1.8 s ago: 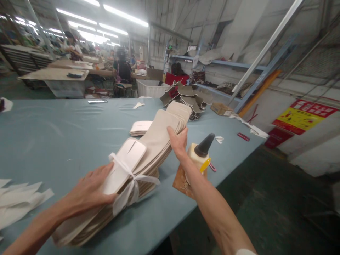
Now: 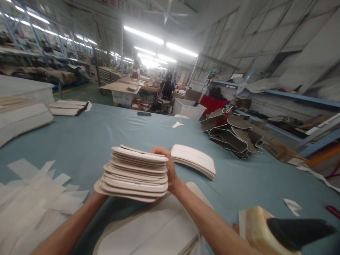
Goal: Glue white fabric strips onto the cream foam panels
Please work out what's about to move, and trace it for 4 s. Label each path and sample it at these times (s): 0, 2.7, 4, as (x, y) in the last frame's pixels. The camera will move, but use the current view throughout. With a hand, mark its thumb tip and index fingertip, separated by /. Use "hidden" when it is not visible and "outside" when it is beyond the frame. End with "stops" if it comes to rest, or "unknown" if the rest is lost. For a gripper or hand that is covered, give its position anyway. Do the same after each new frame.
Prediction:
white-topped stack of foam panels: (135, 174) (198, 147) (207, 162)
right hand: (152, 164)/(154, 153) (201, 149)/(197, 143) (214, 203)/(212, 193)

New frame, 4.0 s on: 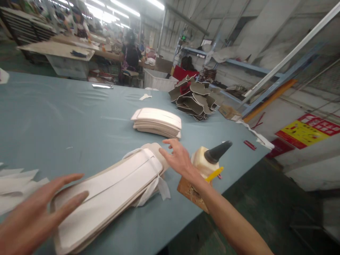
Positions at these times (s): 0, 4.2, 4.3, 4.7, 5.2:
stack of cream foam panels: (109, 195) hidden (120, 209) (120, 209) (121, 196)
knotted white fabric tie: (155, 172) (155, 172) (155, 172) (150, 173) (146, 179)
right hand: (162, 149)/(162, 144) (174, 176)/(174, 168) (174, 186)/(172, 180) (163, 195)/(162, 189) (162, 199)/(160, 201)

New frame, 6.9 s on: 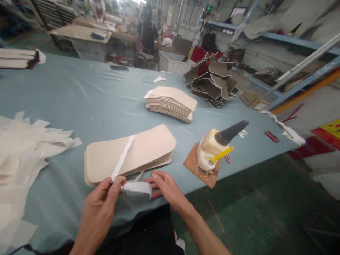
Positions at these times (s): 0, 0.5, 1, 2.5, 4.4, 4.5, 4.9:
stack of cream foam panels: (131, 155) (131, 155) (126, 161) hidden (155, 125) stops
knotted white fabric tie: (123, 177) (129, 173) (114, 188) hidden hidden (104, 188) (96, 178)
left hand: (121, 179)/(123, 182) (122, 163)/(126, 172) (110, 181)/(115, 189) unknown
right hand: (151, 172)/(151, 173) (151, 163)/(138, 172) (149, 162)/(145, 160) unknown

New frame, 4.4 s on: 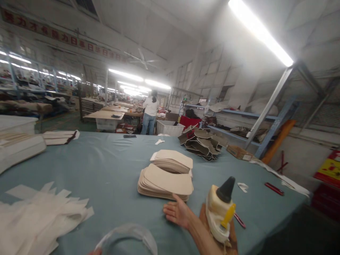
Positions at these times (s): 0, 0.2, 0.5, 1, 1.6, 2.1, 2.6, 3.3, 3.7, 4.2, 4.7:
knotted white fabric tie: hidden outside (129, 241) outside (125, 236) (127, 241) (132, 248) outside outside outside outside
right hand: (173, 192)/(167, 201) (163, 209)/(161, 208) outside/(122, 252) outside (132, 250)/(128, 253) outside (133, 248)/outside (131, 248)/outside (135, 245)/outside (139, 244)/outside outside

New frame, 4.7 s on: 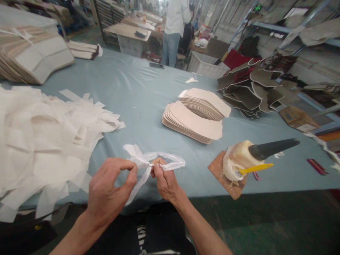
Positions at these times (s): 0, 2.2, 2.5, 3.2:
knotted white fabric tie: (151, 164) (147, 149) (146, 145) (146, 142)
right hand: (155, 165)/(152, 175) (149, 162)/(145, 164) (151, 152)/(147, 158) (150, 147)/(147, 152)

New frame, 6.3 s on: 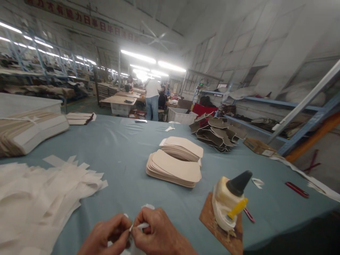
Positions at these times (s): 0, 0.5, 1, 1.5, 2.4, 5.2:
knotted white fabric tie: (132, 227) (129, 231) (126, 237) (130, 237) (132, 240) hidden
left hand: (130, 226)/(129, 237) (127, 216)/(124, 217) (125, 222)/(124, 224) (129, 221)/(127, 226) (129, 226)/(128, 230) unknown
right hand: (134, 230)/(135, 230) (127, 212)/(134, 219) (126, 217)/(134, 225) (129, 218)/(142, 224) (131, 227)/(133, 232) unknown

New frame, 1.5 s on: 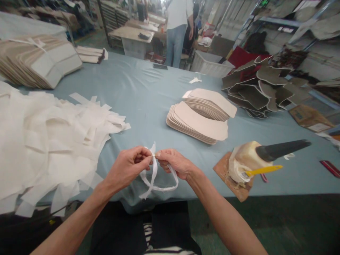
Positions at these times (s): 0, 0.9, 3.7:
right hand: (153, 156)/(165, 162) (155, 163)/(156, 166) unknown

